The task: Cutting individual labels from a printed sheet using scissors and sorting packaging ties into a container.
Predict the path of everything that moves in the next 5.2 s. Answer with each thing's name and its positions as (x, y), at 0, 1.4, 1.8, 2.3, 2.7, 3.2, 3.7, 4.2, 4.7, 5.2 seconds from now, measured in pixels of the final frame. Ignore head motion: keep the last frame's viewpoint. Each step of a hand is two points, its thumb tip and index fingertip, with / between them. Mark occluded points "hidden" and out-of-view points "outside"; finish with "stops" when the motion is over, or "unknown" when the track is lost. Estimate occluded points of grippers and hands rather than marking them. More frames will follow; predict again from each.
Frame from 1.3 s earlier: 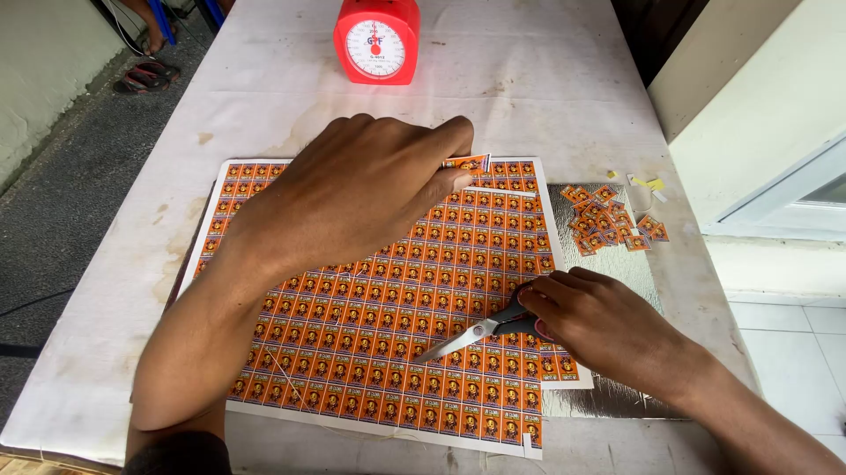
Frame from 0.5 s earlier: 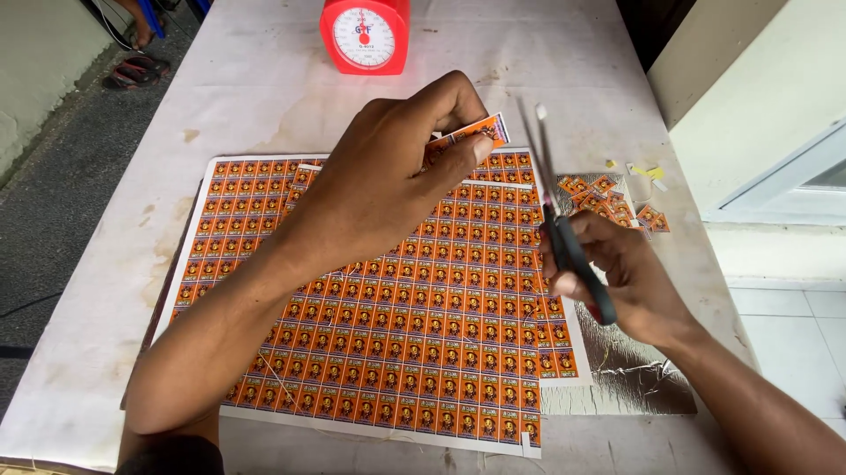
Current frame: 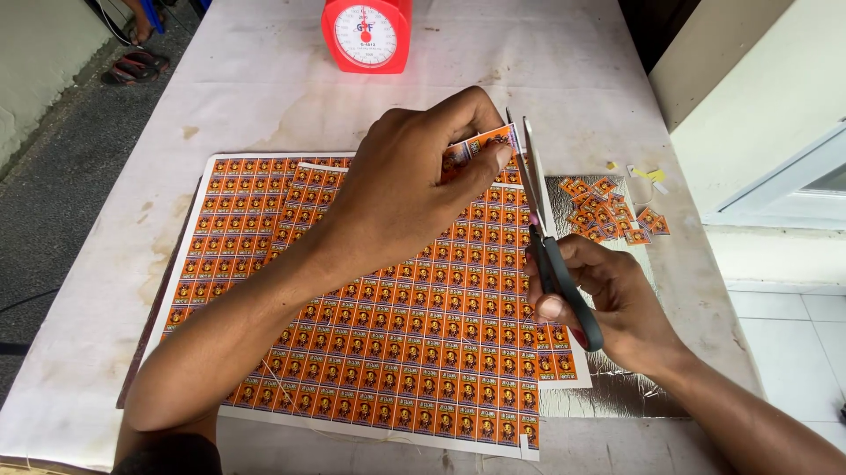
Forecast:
strip of orange labels: (473, 146) (474, 159) (475, 162) (477, 164) (478, 164) (479, 165) (483, 171) stops
left hand: (507, 149)/(483, 158) (504, 160)/(481, 164) (503, 163)/(479, 164) (507, 167)/(480, 168) (504, 168)/(479, 169) (507, 168)/(480, 169) (509, 174)/(486, 174) stops
right hand: (538, 305)/(536, 281) (526, 311)/(521, 290) (524, 310)/(525, 295) (528, 313)/(520, 300) (524, 315)/(522, 296) (522, 314)/(527, 300) (525, 315)/(519, 297) stops

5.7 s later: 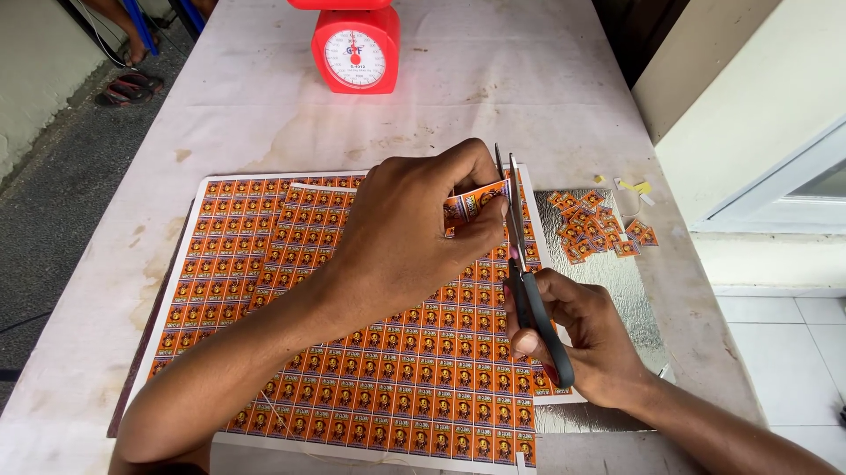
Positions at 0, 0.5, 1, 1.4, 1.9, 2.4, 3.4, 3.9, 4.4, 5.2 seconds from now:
left hand: (495, 204)/(476, 202) (497, 204)/(475, 205) (499, 206)/(476, 208) (497, 208)/(477, 207) (497, 207)/(477, 207) (500, 205)/(477, 206) (504, 205)/(482, 207) (498, 205)/(479, 212) (501, 208)/(484, 217) (506, 214)/(486, 223)

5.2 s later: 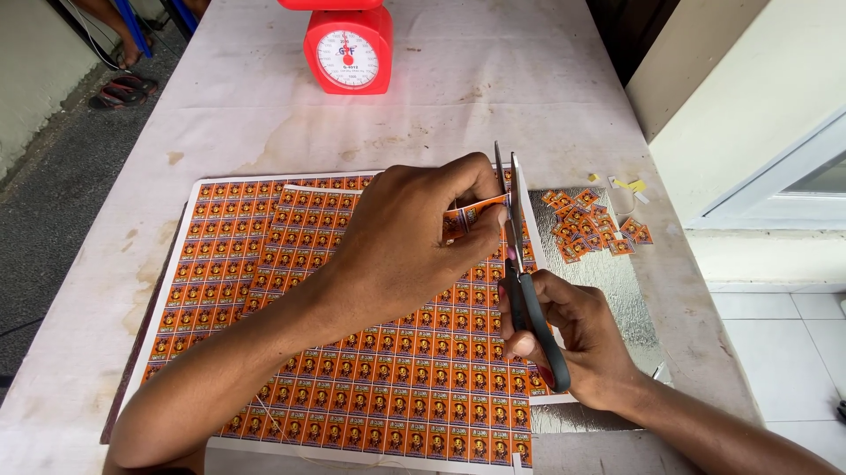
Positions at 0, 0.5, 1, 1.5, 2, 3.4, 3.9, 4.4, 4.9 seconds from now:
black-handled scissors: (516, 261) (515, 261) (515, 261) (515, 262) (515, 261) (512, 258) (540, 232) (581, 209) (591, 207)
strip of orange labels: (471, 211) (469, 210) (470, 208) (471, 209) (471, 207) (466, 207) (435, 139) (423, 137) (428, 152)
left hand: (498, 214)/(478, 222) (499, 214)/(478, 220) (501, 212)/(479, 223) (499, 214)/(479, 224) (501, 211)/(477, 223) (497, 210)/(474, 224) (462, 146)/(443, 166) (447, 142)/(432, 160) (453, 163)/(453, 170)
right hand: (509, 341)/(504, 313) (512, 341)/(506, 311) (511, 338)/(506, 315) (510, 344)/(504, 313) (512, 342)/(503, 314) (504, 334)/(507, 315) (530, 308)/(532, 271) (571, 251)/(638, 191) (617, 246)/(633, 190)

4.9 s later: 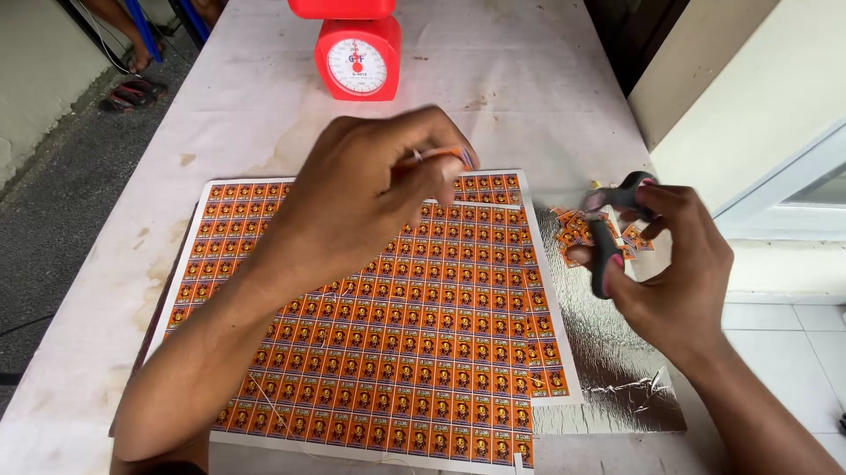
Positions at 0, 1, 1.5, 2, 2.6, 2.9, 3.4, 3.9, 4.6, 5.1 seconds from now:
black-handled scissors: (592, 211) (651, 208) (657, 184) (540, 220) (577, 204) (614, 190) (668, 169) (624, 189) (555, 212) (512, 233)
strip of orange labels: (436, 154) (533, 269) (512, 226) (461, 278) (482, 254) (500, 234) (534, 206) (495, 234) (439, 218) (457, 135)
left hand: (460, 165)/(460, 172) (523, 277)/(486, 277) (345, 90)/(368, 127) (80, 87)/(103, 75) (433, 316)/(452, 323) (459, 321)/(485, 331) (432, 318)/(476, 324) (504, 290)/(508, 288) (453, 215)/(473, 214) (484, 134)/(477, 136)
right hand: (617, 250)/(633, 195) (562, 276)/(591, 253) (573, 244)/(600, 220) (501, 274)/(516, 258) (529, 258)/(544, 245) (550, 243)/(575, 228) (585, 220)/(613, 207) (552, 249)/(571, 230) (535, 264)/(523, 252) (510, 308)/(498, 280)

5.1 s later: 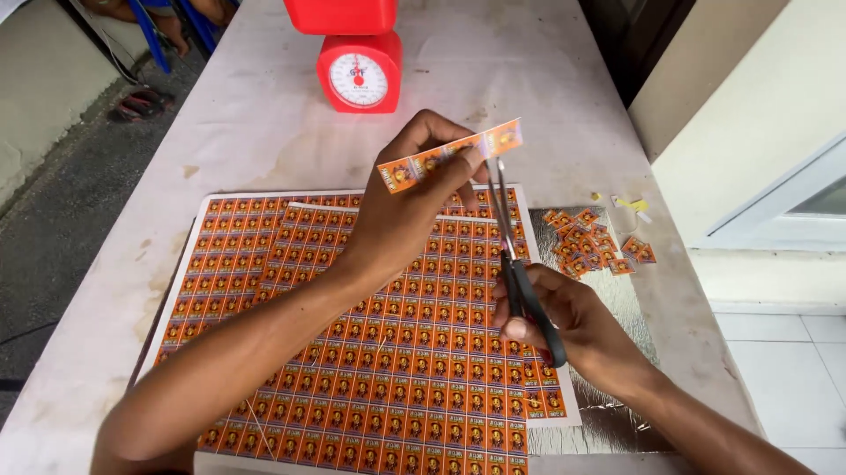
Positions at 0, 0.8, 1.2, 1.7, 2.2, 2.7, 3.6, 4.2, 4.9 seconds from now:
black-handled scissors: (509, 251) (505, 269) stops
strip of orange labels: (449, 154) (450, 222) (452, 226) (453, 231) stops
left hand: (476, 155)/(470, 156) (476, 214)/(463, 230) (479, 216)/(463, 237) (479, 221)/(460, 239) stops
right hand: (506, 328)/(495, 298) (506, 348)/(493, 323) (501, 347)/(492, 329) stops

